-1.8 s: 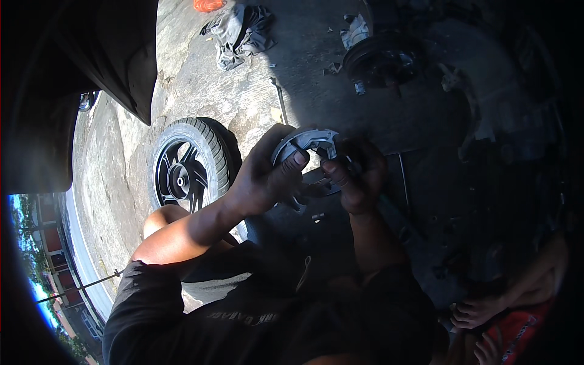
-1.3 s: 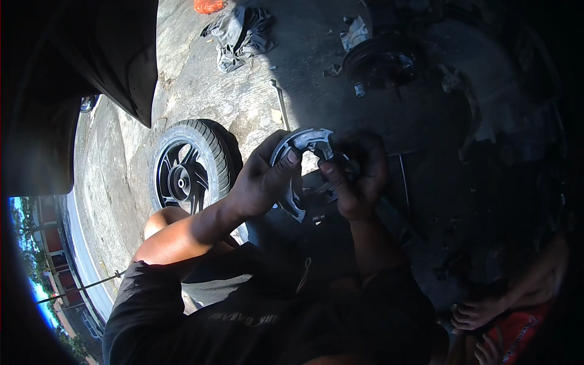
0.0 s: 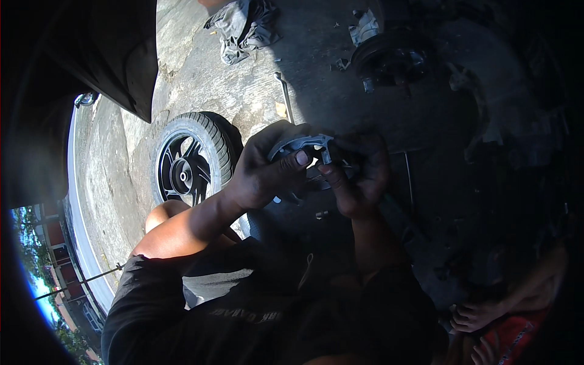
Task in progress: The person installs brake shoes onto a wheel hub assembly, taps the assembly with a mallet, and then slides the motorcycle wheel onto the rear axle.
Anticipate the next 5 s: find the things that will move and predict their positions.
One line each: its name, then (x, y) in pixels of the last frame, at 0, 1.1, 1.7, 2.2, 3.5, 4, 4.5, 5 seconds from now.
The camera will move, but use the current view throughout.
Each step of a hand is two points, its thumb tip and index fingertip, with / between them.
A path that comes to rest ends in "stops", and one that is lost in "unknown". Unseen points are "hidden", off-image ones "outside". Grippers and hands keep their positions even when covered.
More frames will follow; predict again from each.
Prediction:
curved metal brake shoe: (282, 150) (273, 138) (273, 138) (277, 156) (382, 64) (403, 68) (397, 95) (405, 79)
curved metal brake shoe: (347, 164) (338, 160) (342, 165) (351, 175) (398, 102) (404, 101) stops
left hand: (307, 154)/(311, 138) (299, 135)/(299, 141) (299, 134)/(298, 129) (301, 146)/(298, 141) (387, 72)/(403, 54) (406, 81)/(421, 65) (414, 76)/(435, 68) (399, 72)/(419, 65)
right hand: (324, 161)/(341, 145) (322, 148)/(326, 129) (327, 145)/(332, 134) (336, 155)/(340, 141) (389, 105)/(398, 88) (392, 100)/(407, 86) (398, 98)/(414, 88) (391, 102)/(418, 88)

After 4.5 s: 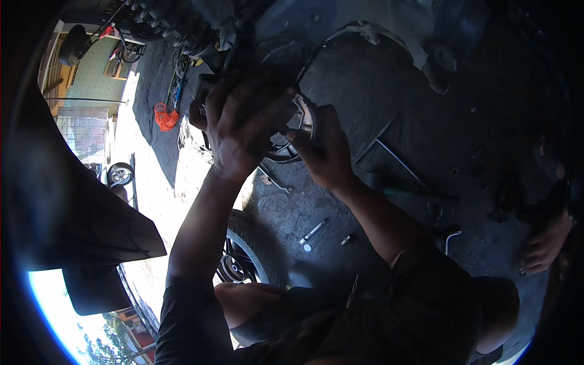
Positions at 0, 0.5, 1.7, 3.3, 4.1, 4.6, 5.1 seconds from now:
curved metal brake shoe: (273, 141) (276, 117) (272, 122) (263, 137) hidden hidden hidden
curved metal brake shoe: (306, 125) (300, 130) (295, 130) (289, 136) (293, 137) stops
left hand: (278, 109)/(279, 89) (270, 116)/(274, 97) (281, 139)/(296, 89) (273, 140)/(281, 100) (277, 141)/(289, 100) (277, 146)/(280, 117) (277, 142)/(284, 117)
right hand: (290, 132)/(299, 108) (287, 141)/(298, 108) (285, 133)/(291, 101) (293, 124)/(290, 116) (300, 116)/(296, 111) (296, 125)/(290, 118) (299, 124)/(292, 117)

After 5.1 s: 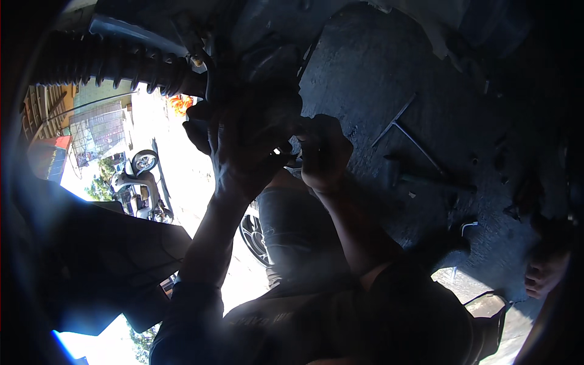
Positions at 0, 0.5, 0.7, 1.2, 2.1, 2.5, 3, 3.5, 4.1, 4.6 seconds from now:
curved metal brake shoe: hidden hidden hidden hidden (267, 132) (275, 146) (268, 126) (265, 141) (256, 213) (258, 187)
curved metal brake shoe: (297, 151) (296, 151) (297, 148) (297, 138) (297, 133) (298, 140) (295, 133) (302, 132) (309, 213) (301, 178)
left hand: (282, 150)/(284, 127) (281, 150)/(285, 127) (282, 150)/(283, 129) (288, 155)/(282, 125) (279, 140)/(263, 95) (287, 134)/(282, 115) (284, 129)/(264, 98) (257, 146)/(252, 126) (275, 222)/(270, 204) (306, 207)/(268, 175)
right hand: (302, 131)/(294, 124) (305, 131)/(293, 127) (304, 127)/(293, 125) (293, 119)/(290, 116) (297, 115)/(293, 110) (294, 122)/(293, 114) (293, 119)/(303, 114) (297, 117)/(307, 113) (287, 196)/(278, 189) (290, 172)/(284, 149)

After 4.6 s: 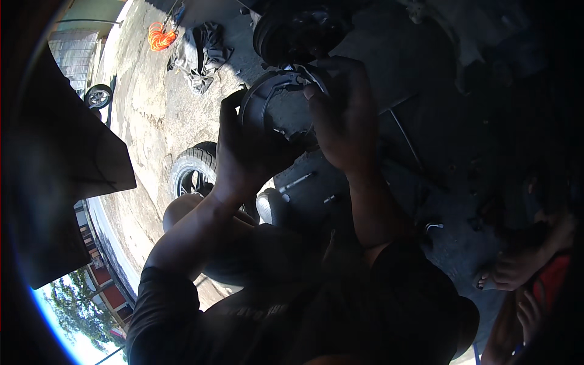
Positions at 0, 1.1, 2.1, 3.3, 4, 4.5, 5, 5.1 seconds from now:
curved metal brake shoe: (255, 105) (210, 111) (228, 109) (223, 115) (235, 125) (211, 112) (229, 129) (228, 129)
curved metal brake shoe: (322, 100) (281, 105) (290, 105) (301, 101) (297, 117) (323, 104) (292, 120) (293, 120)
left hand: (305, 145)/(272, 95) (241, 138)/(229, 105) (243, 139)/(247, 123) (230, 141)/(223, 127) (243, 137)/(245, 130) (214, 121)/(225, 116) (236, 139)/(246, 127) (235, 141)/(246, 127)
right hand: (311, 92)/(320, 61) (266, 145)/(272, 88) (274, 138)/(281, 90) (281, 142)/(281, 92) (271, 155)/(279, 95) (289, 148)/(299, 89) (271, 164)/(282, 97) (271, 163)/(283, 100)

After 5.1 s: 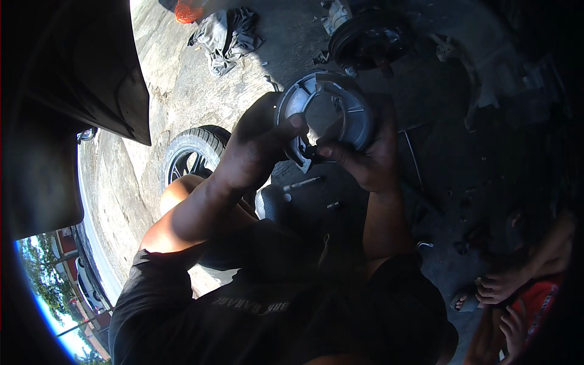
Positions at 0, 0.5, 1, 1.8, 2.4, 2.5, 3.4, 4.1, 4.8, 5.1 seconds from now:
curved metal brake shoe: (290, 108) (288, 113) (284, 125) (290, 136) (285, 138) (285, 138) (278, 129) (276, 137) (279, 138) (283, 132)
curved metal brake shoe: (358, 117) (364, 120) (355, 143) (344, 150) (340, 152) (341, 152) (342, 160) (340, 170) (345, 161) (351, 155)
left hand: (301, 120)/(304, 112) (302, 138)/(304, 110) (294, 150)/(297, 107) (302, 161)/(311, 121) (302, 152)/(312, 124) (304, 141)/(312, 122) (306, 155)/(295, 114) (293, 156)/(293, 119) (304, 152)/(291, 124) (306, 141)/(298, 128)
right hand: (325, 153)/(352, 97) (333, 146)/(355, 96) (338, 134)/(346, 115) (328, 143)/(338, 137) (325, 150)/(333, 139) (325, 149)/(333, 139) (327, 138)/(332, 134) (325, 149)/(330, 144) (333, 130)/(333, 121) (344, 132)/(345, 113)

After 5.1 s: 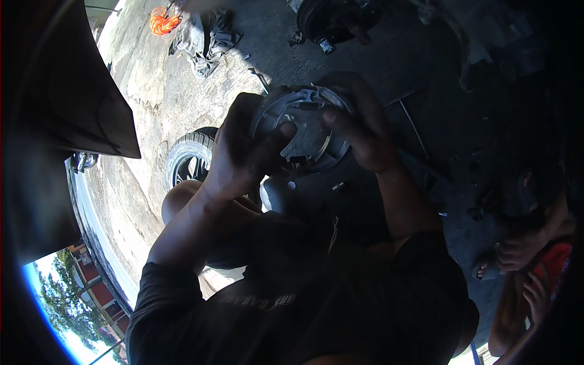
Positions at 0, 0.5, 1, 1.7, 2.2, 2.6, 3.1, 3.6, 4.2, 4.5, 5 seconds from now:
curved metal brake shoe: (266, 120) (274, 98) (278, 104) (284, 69) (335, 16) (345, 15) (345, 17) (340, 12) (350, 20) hidden hidden
curved metal brake shoe: (339, 130) (356, 123) (360, 137) (343, 97) (364, 52) (365, 50) (369, 55) (369, 48) (365, 49) (360, 51) (361, 45)
left hand: (290, 124)/(280, 112) (288, 99)/(276, 97) (295, 103)/(279, 103) (307, 64)/(294, 56) (350, 25)/outside (354, 29)/(362, 4) (349, 24)/outside (342, 16)/outside (359, 17)/(376, 6) (358, 12)/(363, 3) (349, 29)/(387, 6)
right hand: (327, 108)/(325, 88) (343, 99)/(343, 74) (348, 109)/(348, 82) (331, 89)/(340, 61) (349, 59)/(367, 35) (349, 61)/(367, 39) (351, 62)/(369, 44) (352, 56)/(372, 44) (351, 53)/(369, 38) (349, 53)/(369, 29) (359, 39)/(391, 20)

